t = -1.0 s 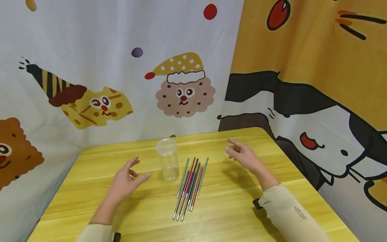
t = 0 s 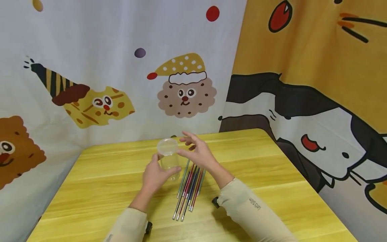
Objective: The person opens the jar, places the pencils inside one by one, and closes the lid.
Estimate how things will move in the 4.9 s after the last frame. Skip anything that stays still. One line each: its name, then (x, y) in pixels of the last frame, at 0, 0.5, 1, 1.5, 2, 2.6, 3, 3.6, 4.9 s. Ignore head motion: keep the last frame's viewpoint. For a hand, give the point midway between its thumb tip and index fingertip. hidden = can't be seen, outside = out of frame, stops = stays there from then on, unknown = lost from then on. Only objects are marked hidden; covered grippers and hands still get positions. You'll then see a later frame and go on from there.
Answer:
clear round plastic lid: (167, 146) (170, 146) (170, 145) (171, 146) (170, 145) (170, 146) (170, 146) (170, 145) (218, 137)
right hand: (180, 141) (175, 144) (175, 142) (173, 144) (174, 144) (171, 150) (171, 151) (172, 150) (219, 138)

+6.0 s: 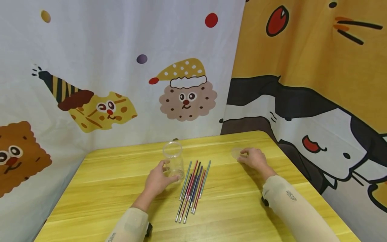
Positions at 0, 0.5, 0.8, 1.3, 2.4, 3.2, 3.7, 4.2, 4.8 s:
teal pencil: (206, 178) (206, 178) (205, 179) (219, 182) (203, 126) (188, 135) (177, 159) (177, 162) (174, 159)
right hand: (241, 155) (224, 156) (209, 162) (212, 162) (214, 116) (200, 123) (177, 145) (175, 149) (176, 145)

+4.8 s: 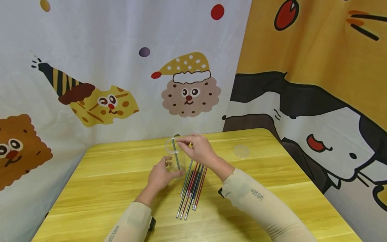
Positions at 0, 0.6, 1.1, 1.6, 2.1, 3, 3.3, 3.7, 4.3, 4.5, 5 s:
red pencil: (201, 188) (201, 188) (201, 188) (203, 185) (207, 184) (212, 152) (209, 141) (207, 137) (197, 120) (191, 126) (174, 149)
right hand: (179, 142) (205, 157) (207, 163) (208, 163) (208, 164) (209, 136) (210, 128) (213, 121) (212, 105) (200, 112) (173, 135)

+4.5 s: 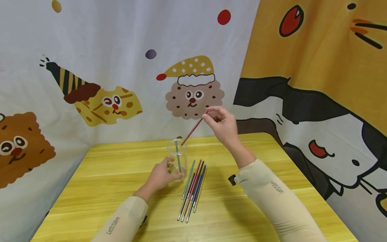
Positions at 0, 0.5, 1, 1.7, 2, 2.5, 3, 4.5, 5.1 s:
red pencil: (195, 128) (177, 150) (177, 158) stops
yellow pencil: (200, 190) (200, 190) (200, 190) (200, 190) (200, 190) (200, 190) (200, 190) (217, 187) (227, 185)
right hand: (205, 114) (178, 136) (175, 143) (174, 144) (180, 138) (207, 163) (207, 169) (215, 166) (216, 166)

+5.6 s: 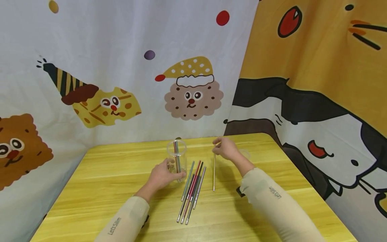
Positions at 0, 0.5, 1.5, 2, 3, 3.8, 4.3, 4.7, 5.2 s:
yellow pencil: (215, 167) (208, 134) (189, 129) (192, 132) (182, 158) stops
right hand: (213, 147) (213, 124) (195, 125) (200, 118) (180, 144) (180, 141) (195, 149) (206, 171) (206, 173)

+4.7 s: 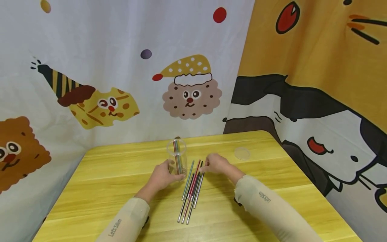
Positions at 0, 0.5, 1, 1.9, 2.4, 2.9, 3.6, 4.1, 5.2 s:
dark navy pencil: (200, 186) (200, 187) (200, 187) (228, 179) (228, 180) (212, 140) (191, 132) (183, 156) (182, 158)
right hand: (205, 170) (205, 172) (206, 172) (218, 166) (217, 167) (209, 127) (198, 119) (184, 138) (180, 145)

